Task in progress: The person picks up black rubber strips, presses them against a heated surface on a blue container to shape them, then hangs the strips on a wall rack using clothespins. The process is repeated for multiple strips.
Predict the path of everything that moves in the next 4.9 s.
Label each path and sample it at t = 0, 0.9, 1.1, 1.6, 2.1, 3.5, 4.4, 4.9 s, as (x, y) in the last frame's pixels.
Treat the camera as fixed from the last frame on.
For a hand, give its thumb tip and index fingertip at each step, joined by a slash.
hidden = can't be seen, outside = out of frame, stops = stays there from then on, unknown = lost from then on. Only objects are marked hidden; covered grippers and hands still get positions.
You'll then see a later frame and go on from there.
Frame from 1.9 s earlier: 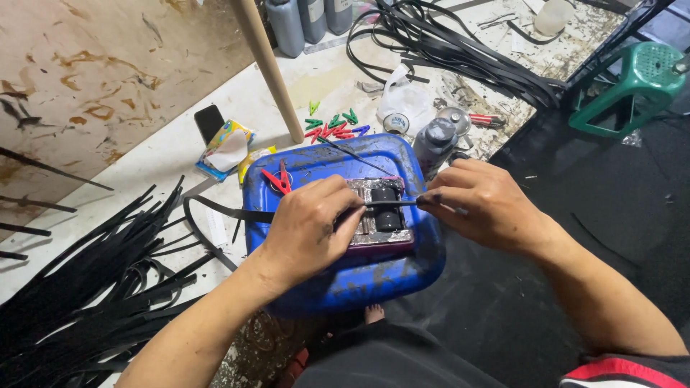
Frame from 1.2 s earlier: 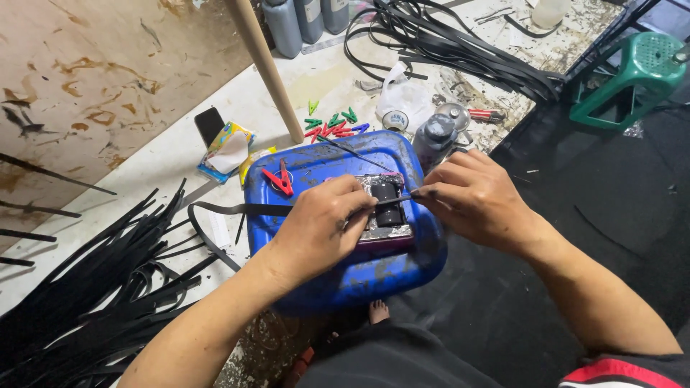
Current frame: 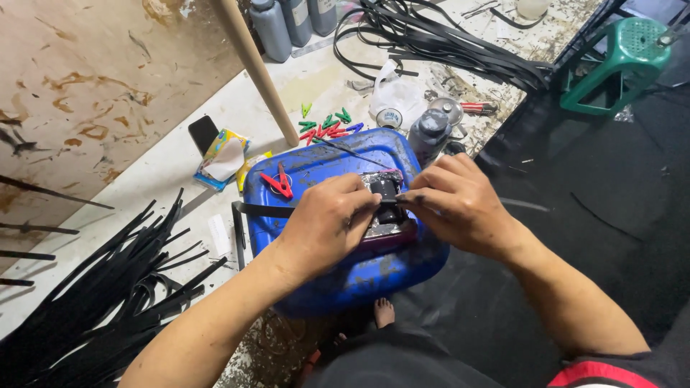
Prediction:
black rubber strip: (388, 200) (395, 200) (396, 200) (388, 198) (386, 200) (402, 198) (401, 197) (393, 201)
right hand: (401, 198)/(408, 203) (412, 196)/(420, 199) (418, 199)/(423, 199) (398, 196)/(406, 200) (397, 197)/(407, 202) (427, 196)/(436, 195) (422, 196)/(434, 197) (405, 200)/(414, 200)

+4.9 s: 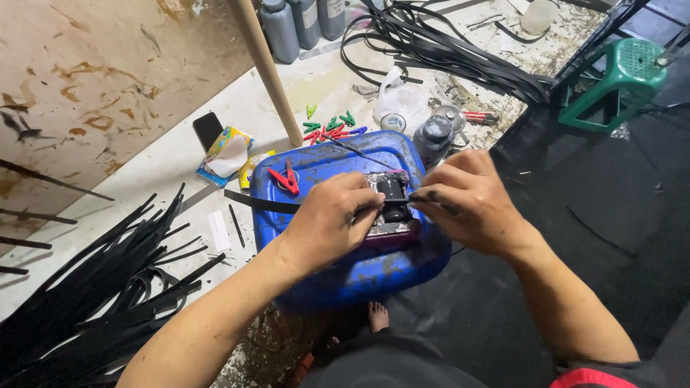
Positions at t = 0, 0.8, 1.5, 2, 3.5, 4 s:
right hand: (411, 200)/(420, 201) (417, 199)/(426, 200) (430, 199)/(441, 201) (423, 199)/(434, 201) (425, 195)/(432, 196) (419, 194)/(424, 196)

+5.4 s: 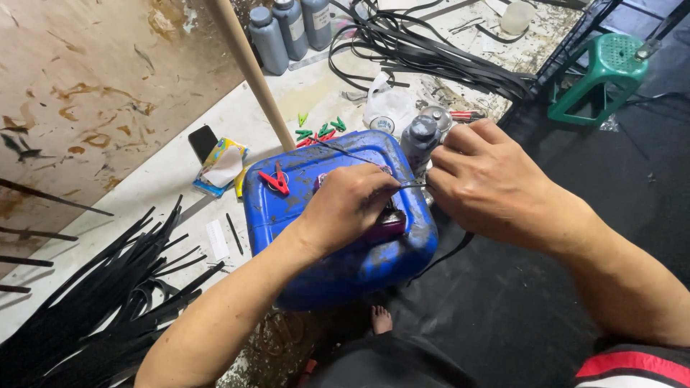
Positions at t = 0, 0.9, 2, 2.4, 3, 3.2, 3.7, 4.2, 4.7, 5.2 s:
black rubber strip: (464, 241) (450, 251) (411, 326) outside outside outside outside outside outside outside
left hand: (392, 191)/(399, 188) (394, 193)/(396, 181) (411, 336)/(411, 355) outside outside outside outside outside outside outside
right hand: (434, 173)/(454, 188) (431, 183)/(441, 197) (420, 338)/(425, 336) outside outside outside outside outside outside outside

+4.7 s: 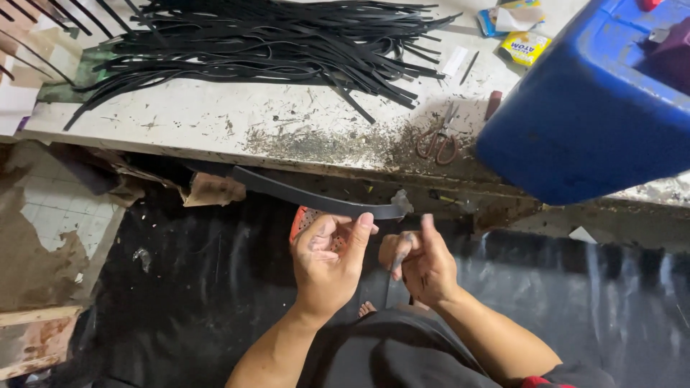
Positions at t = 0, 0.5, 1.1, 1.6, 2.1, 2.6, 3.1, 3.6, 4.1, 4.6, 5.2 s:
black rubber strip: (372, 211) (374, 210) (324, 245) (285, 261) (285, 266) (292, 262) (284, 263) (276, 274) (262, 264) (264, 269) (251, 245)
left hand: (368, 219)/(366, 232) (367, 218)/(368, 235) (350, 258)/(348, 240) (307, 265)/(320, 265) (315, 270)/(326, 277) (327, 261)/(337, 268) (302, 266)/(316, 272) (253, 294)/(265, 302) (277, 270)/(287, 275) (250, 290)/(261, 295) (226, 275)/(239, 282)
right hand: (429, 216)/(395, 274) (401, 247)/(376, 238) (392, 225)/(391, 239) (395, 218)/(402, 230) (372, 233)/(374, 244) (365, 236)/(367, 247) (378, 212)/(377, 223) (395, 184)/(402, 191) (341, 227)/(351, 231) (382, 187)/(383, 195) (323, 191)/(334, 198)

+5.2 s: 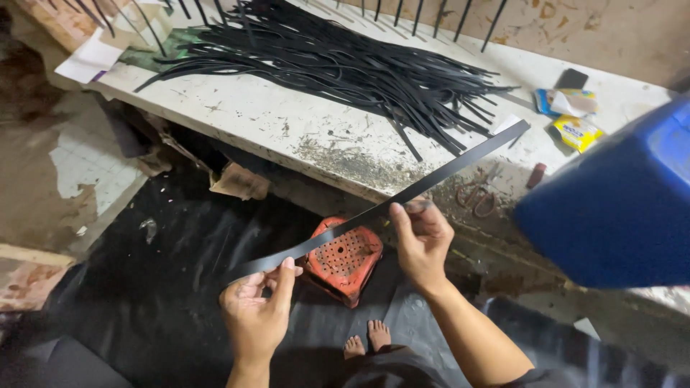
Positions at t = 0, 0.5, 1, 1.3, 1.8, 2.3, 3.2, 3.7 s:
black rubber strip: (318, 239) (328, 196) (342, 165) (331, 139) (321, 68) outside outside outside
left hand: (289, 261)/(296, 271) (304, 221)/(308, 234) (300, 191)/(303, 200) (275, 169)/(282, 178) (261, 98)/(267, 112) outside outside unknown
right hand: (397, 207)/(405, 217) (373, 166)/(379, 173) (375, 136)/(380, 142) (366, 96)/(372, 107) (360, 24)/(369, 35) outside unknown

